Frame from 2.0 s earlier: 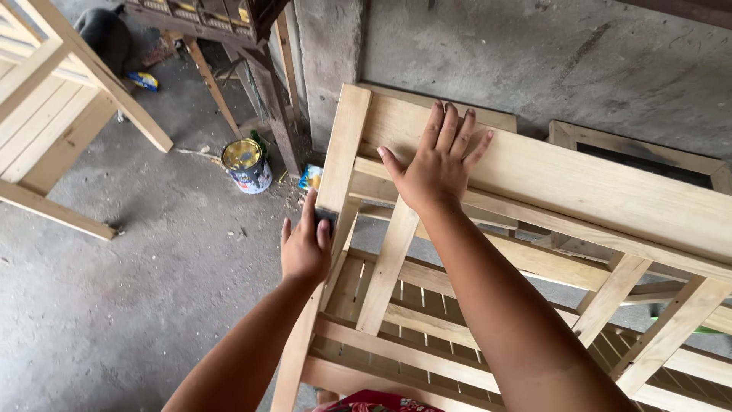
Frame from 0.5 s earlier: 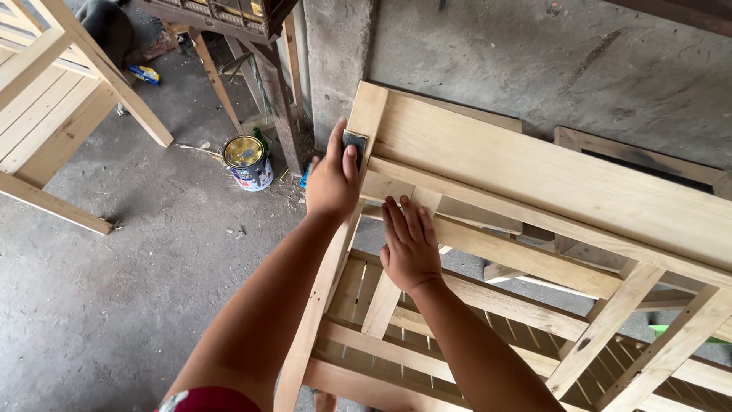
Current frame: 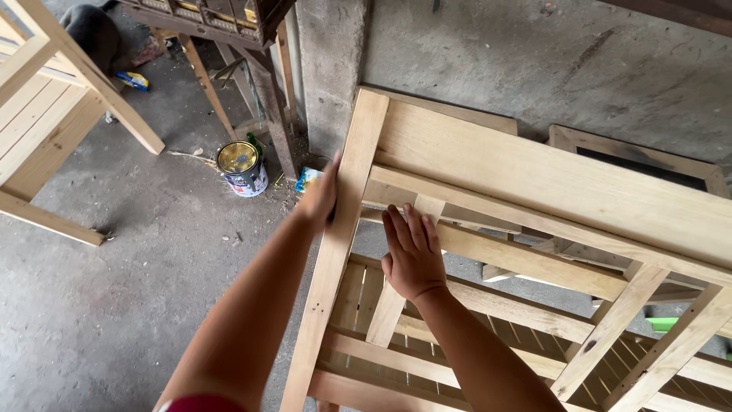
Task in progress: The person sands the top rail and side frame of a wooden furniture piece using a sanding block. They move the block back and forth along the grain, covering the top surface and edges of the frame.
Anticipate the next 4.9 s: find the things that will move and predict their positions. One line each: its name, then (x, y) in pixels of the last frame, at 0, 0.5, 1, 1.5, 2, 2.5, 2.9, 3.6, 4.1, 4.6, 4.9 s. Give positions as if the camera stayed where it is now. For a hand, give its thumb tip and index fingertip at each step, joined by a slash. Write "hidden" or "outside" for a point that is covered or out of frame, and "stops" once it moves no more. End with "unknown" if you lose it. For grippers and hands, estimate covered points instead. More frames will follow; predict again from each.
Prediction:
dark sandpaper pad: (332, 211) (327, 216) (321, 228) (320, 259) (329, 227) (337, 194) (326, 193) (319, 242) (329, 227) (336, 208) (312, 298)
left hand: (337, 157)/(353, 183) (335, 177)/(362, 191) (329, 174)/(344, 196) (323, 197)/(338, 201) (359, 239)/(356, 203) (338, 241)/(333, 219) (327, 238)/(318, 223) (329, 276)/(326, 250) (335, 264)/(334, 238) (344, 241)/(356, 220) (330, 302)/(342, 276)
right hand: (387, 252)/(387, 214) (387, 256)/(386, 223) (383, 256)/(383, 228) (384, 255)/(383, 226) (381, 252)/(380, 224) (365, 258)/(368, 225) (362, 255)/(362, 226) (366, 256)/(366, 226) stops

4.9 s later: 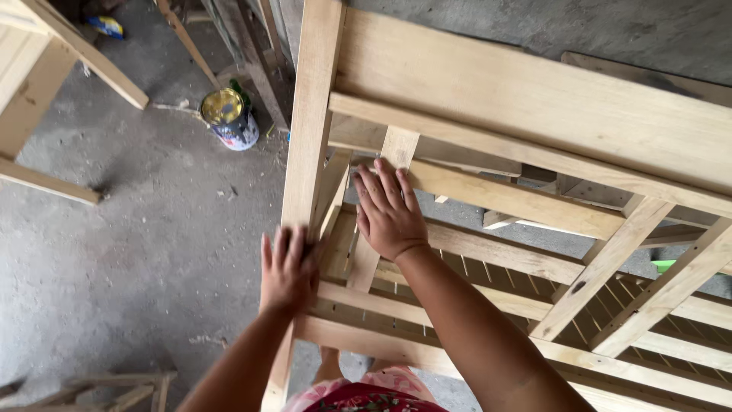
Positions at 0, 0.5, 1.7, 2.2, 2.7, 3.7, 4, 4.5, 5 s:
dark sandpaper pad: (301, 247) (297, 260) (344, 215) (325, 219) (325, 228) (325, 257) (323, 265) (324, 243) (320, 250)
left hand: (320, 251)/(330, 225) (315, 266)/(325, 237) (321, 198)/(335, 201) (299, 214)/(296, 204) (298, 221)/(295, 209) (304, 219)/(307, 203) (302, 218)/(304, 201) (299, 219)/(299, 202) (297, 218)/(297, 201)
right hand: (358, 207)/(358, 174) (361, 205)/(360, 172) (345, 238)/(354, 205) (319, 234)/(326, 203) (322, 243)/(331, 222) (330, 243)/(322, 229) (329, 244)/(323, 230) (328, 238)/(316, 228) (325, 242)/(317, 227)

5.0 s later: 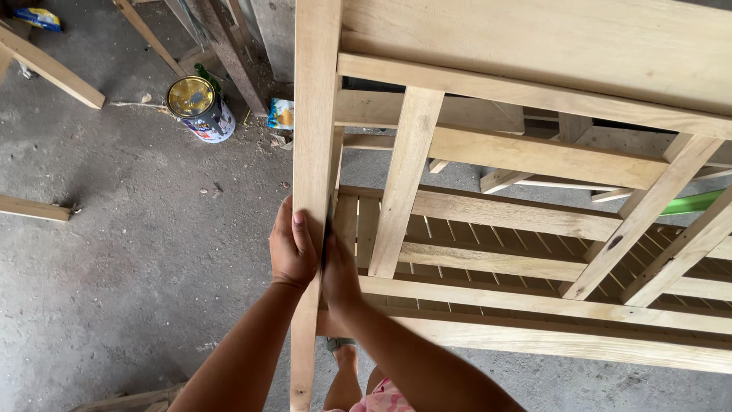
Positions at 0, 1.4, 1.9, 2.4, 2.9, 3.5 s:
dark sandpaper pad: (327, 238) (327, 230) (329, 215) (328, 235) (330, 216) (331, 221)
right hand: (332, 229)/(319, 214) (333, 226)/(327, 210) (332, 223)/(325, 195) (328, 233)/(330, 201) (333, 212)/(329, 183) (335, 212)/(322, 193)

